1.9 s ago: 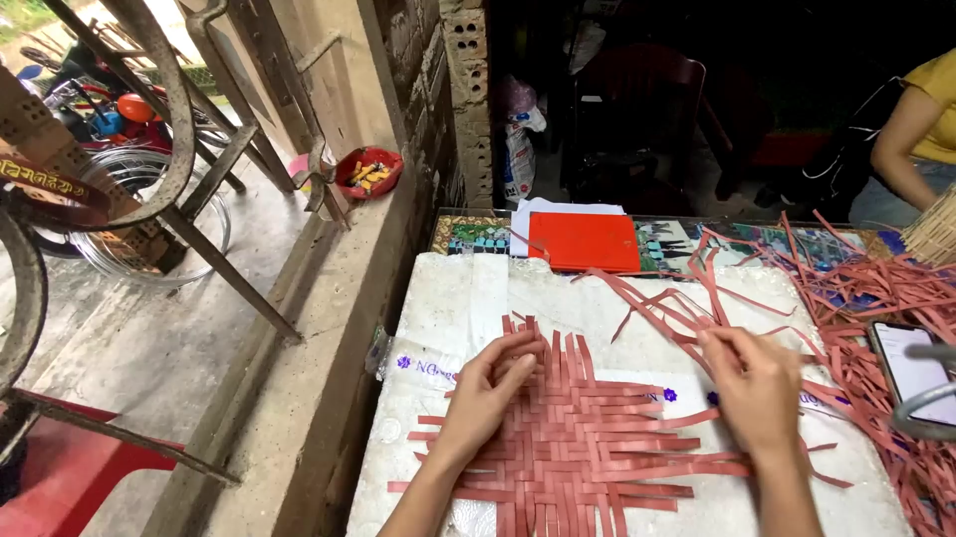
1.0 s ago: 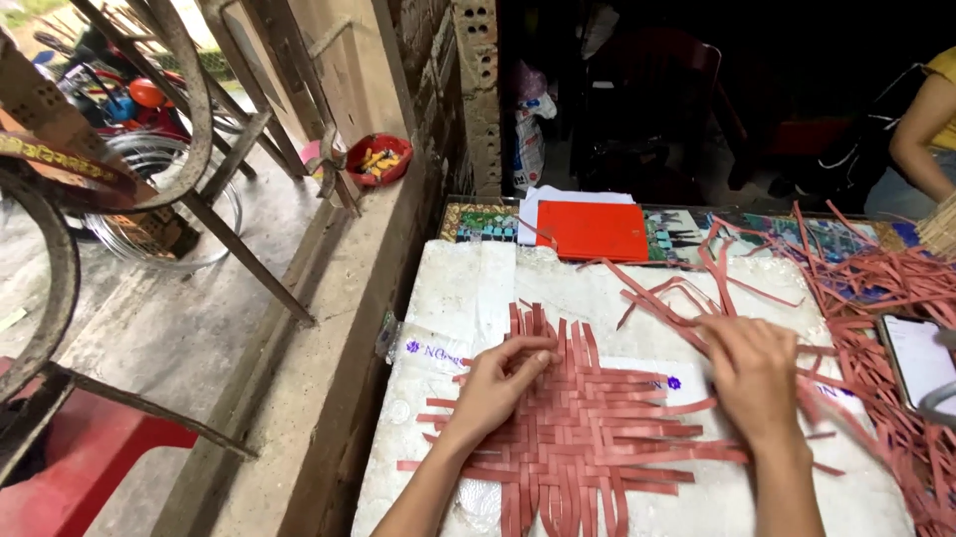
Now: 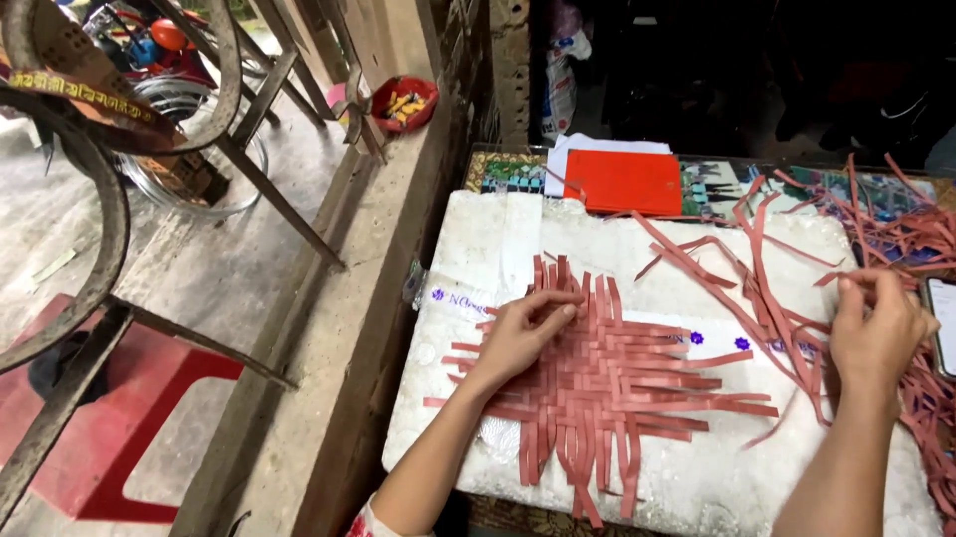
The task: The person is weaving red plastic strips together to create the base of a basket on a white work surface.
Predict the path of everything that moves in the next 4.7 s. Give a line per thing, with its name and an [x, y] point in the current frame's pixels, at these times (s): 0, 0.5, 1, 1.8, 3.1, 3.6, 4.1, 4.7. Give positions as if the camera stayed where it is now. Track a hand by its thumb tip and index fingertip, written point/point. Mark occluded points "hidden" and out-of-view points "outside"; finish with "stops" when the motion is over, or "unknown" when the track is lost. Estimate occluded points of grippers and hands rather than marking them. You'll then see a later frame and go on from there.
red plastic strip: [866, 283] [724, 299] [721, 333] [693, 333] [626, 329] [551, 308] [565, 306] [573, 290]
left hand: [573, 310]/[584, 300] [589, 331]/[609, 325] [592, 345]/[597, 331] [585, 343]/[585, 341] [600, 350]/[614, 332] [580, 318]/[592, 309] [580, 310]/[593, 298] [533, 273]/[556, 289]
right hand: [849, 285]/[851, 285] [656, 316]/[650, 317] [607, 343]/[612, 333] [635, 325]/[648, 323] [639, 339]/[619, 324] [641, 336]/[613, 319] [627, 333]/[624, 310] [629, 308]/[626, 313]

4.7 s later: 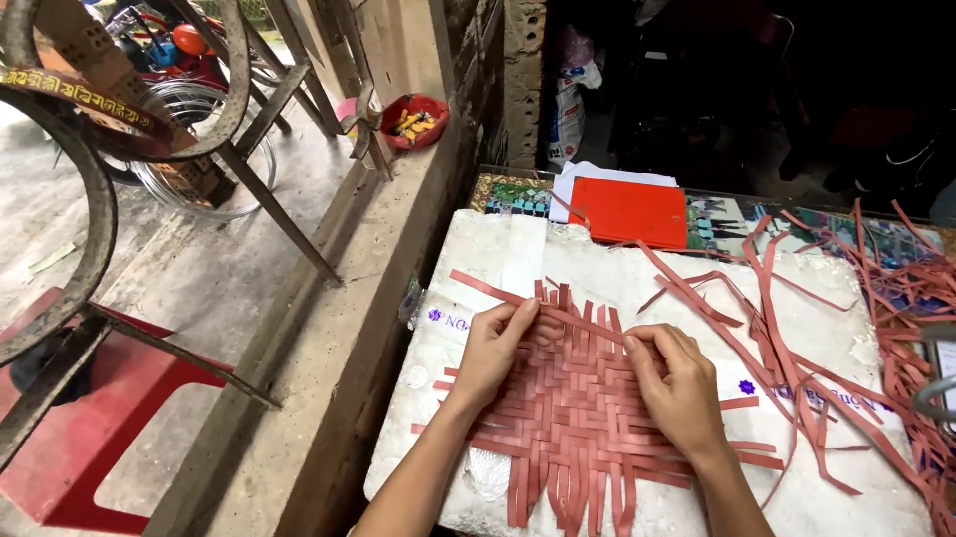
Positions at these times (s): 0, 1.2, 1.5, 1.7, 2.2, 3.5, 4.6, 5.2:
red plastic strip: [575, 321] [586, 330] [581, 323] [592, 315] [642, 354] [642, 309] [606, 342] [607, 340]
left hand: [536, 301]/[558, 319] [545, 319]/[555, 324] [546, 319]/[555, 319] [516, 299]/[524, 294] [568, 339]/[582, 331] [537, 324]/[538, 309] [541, 304]/[541, 289] [546, 311]/[562, 290]
right hand: [633, 343]/[629, 348] [637, 338]/[631, 340] [639, 335]/[635, 339] [649, 333]/[645, 336] [602, 357]/[605, 348] [670, 335]/[677, 335] [618, 352]/[611, 368] [618, 351]/[613, 367]

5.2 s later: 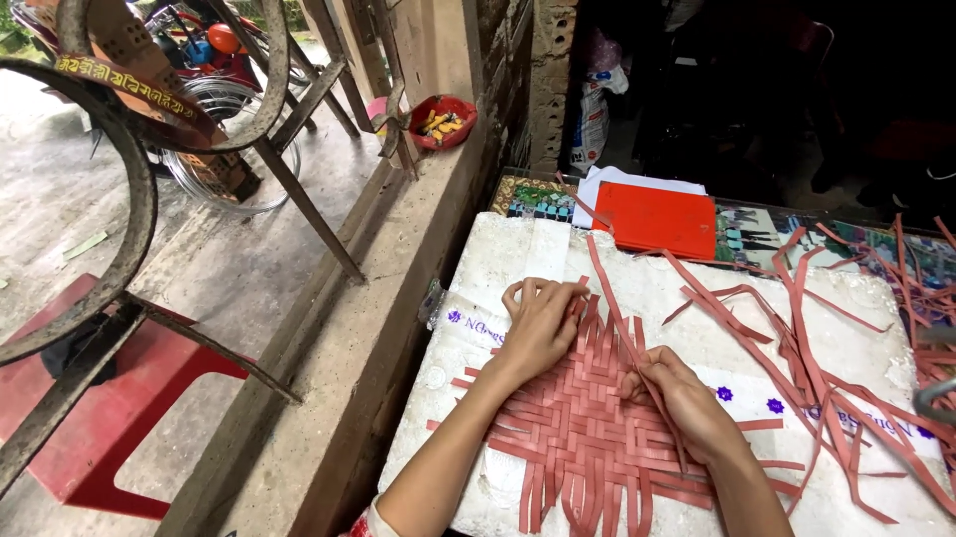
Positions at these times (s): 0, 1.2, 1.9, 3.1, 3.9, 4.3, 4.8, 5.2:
red plastic strip: [630, 349] [634, 350] [632, 346] [641, 339] [635, 332] [665, 323] [672, 328] [662, 324]
left hand: [568, 317]/[586, 296] [572, 318]/[566, 315] [576, 325]/[566, 319] [587, 335]/[562, 333] [599, 344]/[597, 315] [608, 354]/[590, 318] [608, 363]/[596, 354] [607, 363]/[597, 325]
right hand: [642, 361]/[637, 377] [642, 358]/[638, 375] [644, 359]/[640, 375] [648, 350]/[649, 363] [638, 348]/[637, 361] [666, 350]/[660, 358] [676, 340]/[675, 352] [664, 342]/[664, 350]

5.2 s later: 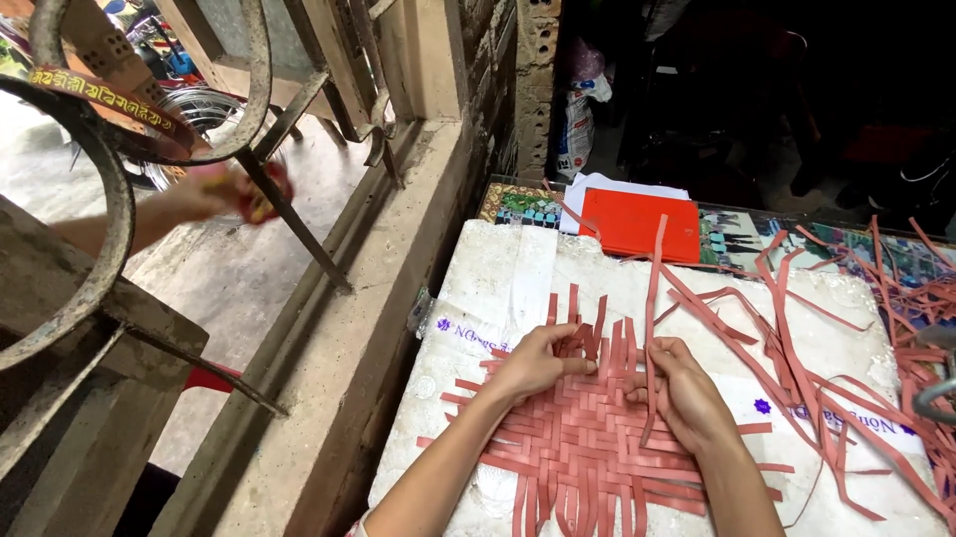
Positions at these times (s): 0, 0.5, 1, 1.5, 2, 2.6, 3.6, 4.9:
red plastic strip: [650, 328] [662, 326] [636, 325] [612, 336] [614, 356] [614, 354] [597, 348] [597, 355]
left hand: [597, 368]/[586, 330] [597, 366]/[580, 327] [600, 369]/[587, 330] [601, 376]/[597, 348] [596, 354]/[596, 337] [543, 309]/[557, 307] [527, 309]/[537, 305] [500, 335]/[521, 313]
right hand: [652, 346]/[652, 353] [660, 344]/[660, 348] [645, 351]/[638, 343] [640, 358]/[629, 348] [647, 369]/[632, 361] [646, 373]/[639, 372] stops

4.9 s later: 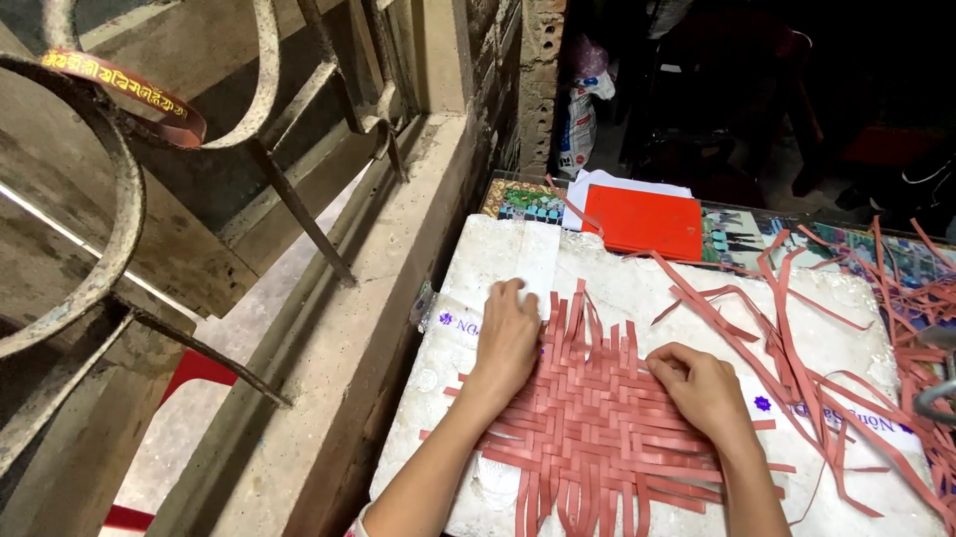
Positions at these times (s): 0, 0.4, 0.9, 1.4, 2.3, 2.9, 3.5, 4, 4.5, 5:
left hand: [503, 330]/[525, 308] [586, 405]/[576, 347] [588, 434]/[582, 348] [588, 437]/[574, 350] [524, 328]/[512, 333] [490, 332]/[509, 315] [585, 421]/[567, 347] [584, 422]/[569, 347] [584, 418]/[566, 349] [567, 447]/[571, 349]
right hand: [652, 362]/[649, 370] [653, 359]/[646, 366] [624, 366]/[624, 351] [610, 369]/[607, 355] [613, 371]/[611, 356] [614, 371]/[615, 350] [615, 372]/[610, 358] [615, 373]/[607, 361] [613, 373]/[605, 361] [610, 394]/[610, 364]

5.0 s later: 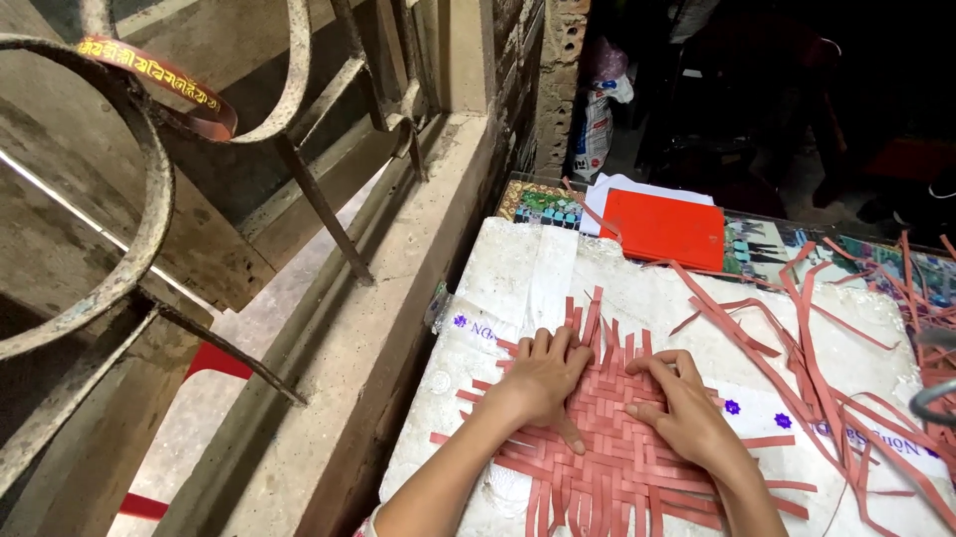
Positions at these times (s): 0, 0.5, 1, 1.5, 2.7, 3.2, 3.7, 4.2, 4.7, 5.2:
left hand: [581, 456]/[587, 356] [581, 455]/[585, 359] [565, 362]/[573, 338] [548, 354]/[546, 350] [592, 428]/[587, 350] [598, 358]/[588, 363] [601, 361]/[613, 341] [609, 361]/[622, 358] [618, 349]/[626, 352] [629, 357]/[634, 358]
right hand: [627, 403]/[627, 373] [629, 405]/[625, 376] [628, 404]/[626, 376] [629, 404]/[629, 384] [626, 404]/[619, 373] [625, 387]/[621, 371] [620, 377]/[619, 358] [641, 350]/[636, 329] [629, 357]/[626, 356] [648, 350]/[654, 347]

